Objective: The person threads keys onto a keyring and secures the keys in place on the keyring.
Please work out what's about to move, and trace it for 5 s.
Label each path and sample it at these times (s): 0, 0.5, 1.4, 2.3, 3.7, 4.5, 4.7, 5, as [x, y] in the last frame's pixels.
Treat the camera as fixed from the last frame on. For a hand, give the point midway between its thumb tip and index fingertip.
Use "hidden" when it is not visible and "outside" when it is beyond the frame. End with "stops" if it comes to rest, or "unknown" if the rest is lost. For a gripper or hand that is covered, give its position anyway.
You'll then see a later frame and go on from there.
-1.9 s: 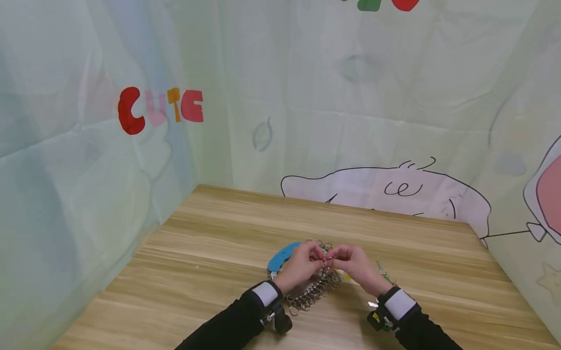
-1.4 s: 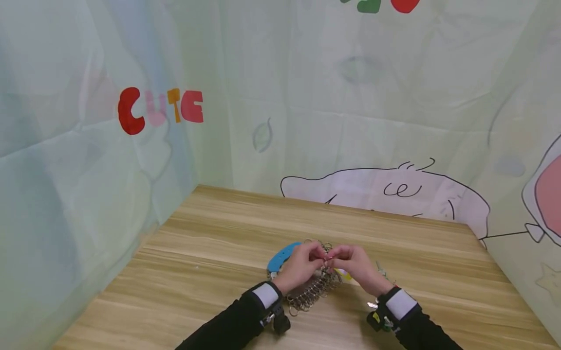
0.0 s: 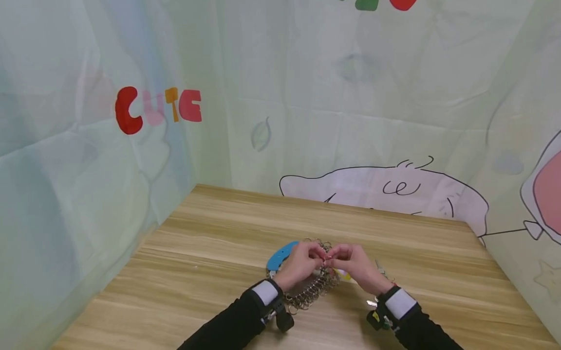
key with yellow tag: [345, 276] [344, 256] [347, 256] [347, 255] [351, 279] stops
left hand: [314, 259] [312, 255] [315, 257] [315, 259] [316, 275] [320, 271] stops
right hand: [315, 259] [324, 255] [329, 251] [329, 252] [350, 257] [361, 279] [362, 278] [365, 273]

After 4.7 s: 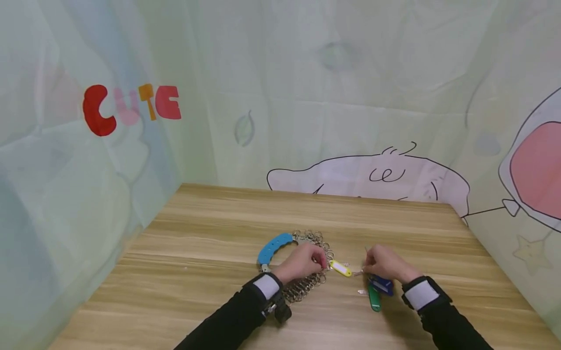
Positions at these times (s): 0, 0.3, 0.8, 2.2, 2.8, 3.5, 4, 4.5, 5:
key with blue tag: [380, 280] [380, 277] [381, 278] [338, 269] [333, 266] [331, 269] stops
left hand: [312, 266] [314, 265] [310, 261] [310, 257] stops
right hand: [353, 267] [356, 263] [356, 265] [311, 259] stops

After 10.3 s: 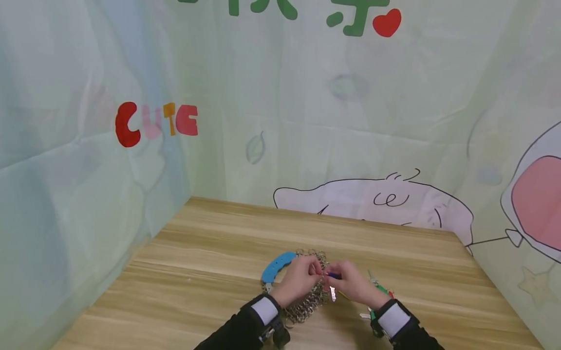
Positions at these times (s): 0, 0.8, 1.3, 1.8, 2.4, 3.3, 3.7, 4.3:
key with blue tag: [334, 283] [332, 282] [337, 274] [340, 273] [341, 267] [343, 265] [347, 265] [341, 276]
left hand: [310, 272] [310, 271] [307, 270] [312, 273] [312, 274] [314, 274] [314, 279] [315, 290]
right hand: [312, 278] [310, 278] [319, 271] [323, 267] [323, 265] [325, 263] [329, 264] [340, 265]

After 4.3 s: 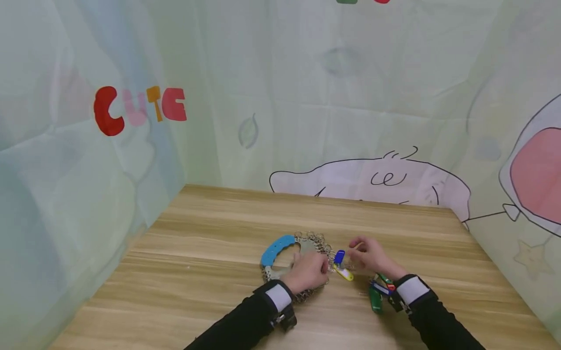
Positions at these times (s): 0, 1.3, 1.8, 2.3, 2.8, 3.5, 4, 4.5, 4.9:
key with blue tag and white label: [380, 288] [362, 258] [340, 272] [336, 266] [338, 272] [339, 277] [340, 278] [335, 277] [333, 278]
left hand: [314, 275] [315, 262] [315, 257] [314, 261] [312, 260] stops
right hand: [338, 249] [345, 246] [315, 259] [314, 265] stops

